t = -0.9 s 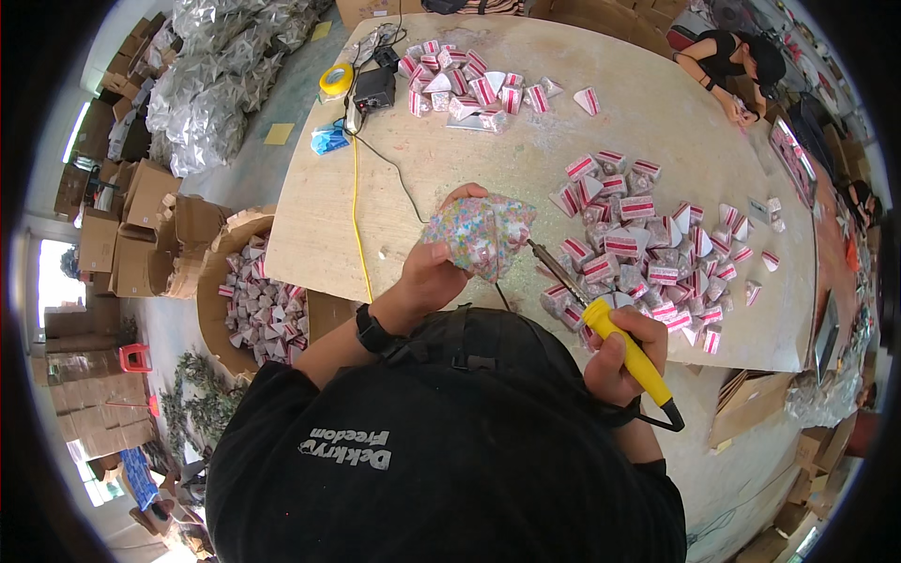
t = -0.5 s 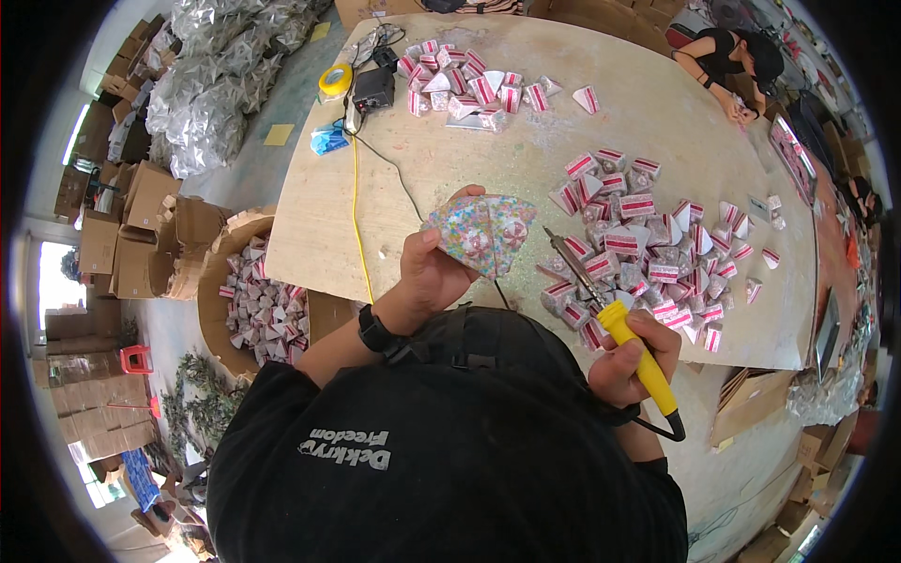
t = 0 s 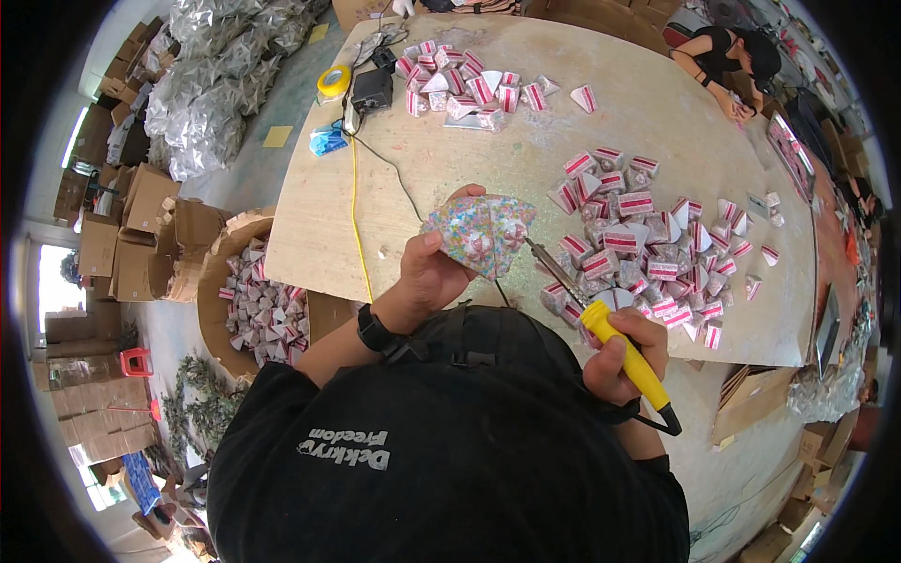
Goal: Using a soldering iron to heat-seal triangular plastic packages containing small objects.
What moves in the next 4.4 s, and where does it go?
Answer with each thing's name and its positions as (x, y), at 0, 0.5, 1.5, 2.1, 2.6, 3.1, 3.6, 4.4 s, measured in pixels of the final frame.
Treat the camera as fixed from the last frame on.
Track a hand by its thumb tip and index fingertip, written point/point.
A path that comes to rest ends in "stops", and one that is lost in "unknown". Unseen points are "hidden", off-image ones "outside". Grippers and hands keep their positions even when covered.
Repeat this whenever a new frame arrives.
yellow-handled soldering iron: (601, 322) (600, 325) (581, 334) (581, 328) (583, 322) (588, 327) (592, 329) (578, 329)
bunch of multicolored triangular packages: (480, 232) (479, 234) (482, 236) (484, 234) (488, 238) (490, 241) (491, 244) (496, 247)
right hand: (605, 339)/(617, 317) (614, 349)/(624, 324) (580, 359)/(597, 333) (580, 352)/(596, 328) (588, 352)/(602, 321) (592, 351)/(603, 324) (598, 352)/(606, 325) (582, 365)/(598, 325)

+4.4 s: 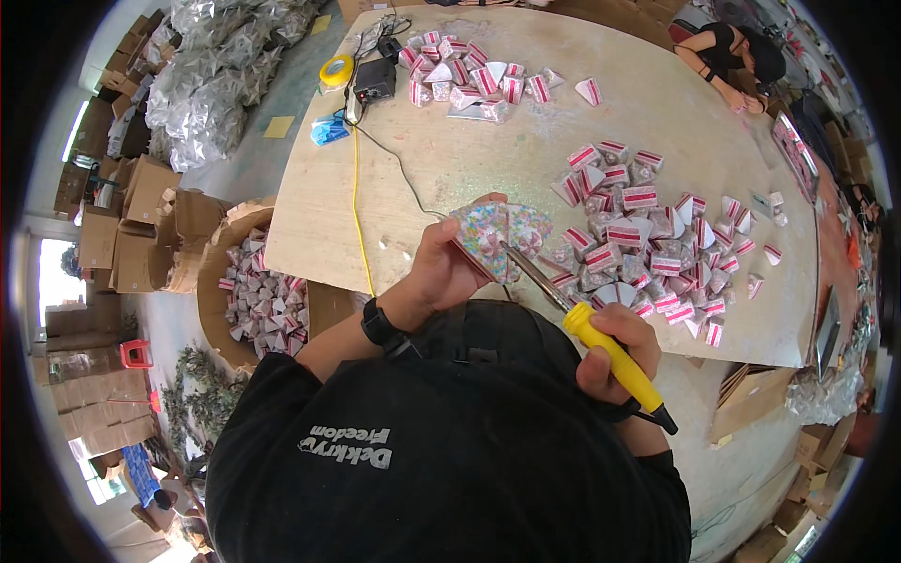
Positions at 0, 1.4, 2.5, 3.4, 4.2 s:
yellow-handled soldering iron: (583, 322) (600, 313) (696, 276) (706, 294) (660, 271)
left hand: (451, 217)/(507, 197) (442, 203)/(498, 194) (384, 245)/(352, 219) (540, 280)/(542, 260) (546, 301)/(549, 297)
right hand: (586, 359)/(603, 319) (607, 339)/(620, 311) (681, 309)/(702, 277) (685, 314)/(696, 295) (639, 291)/(637, 280)

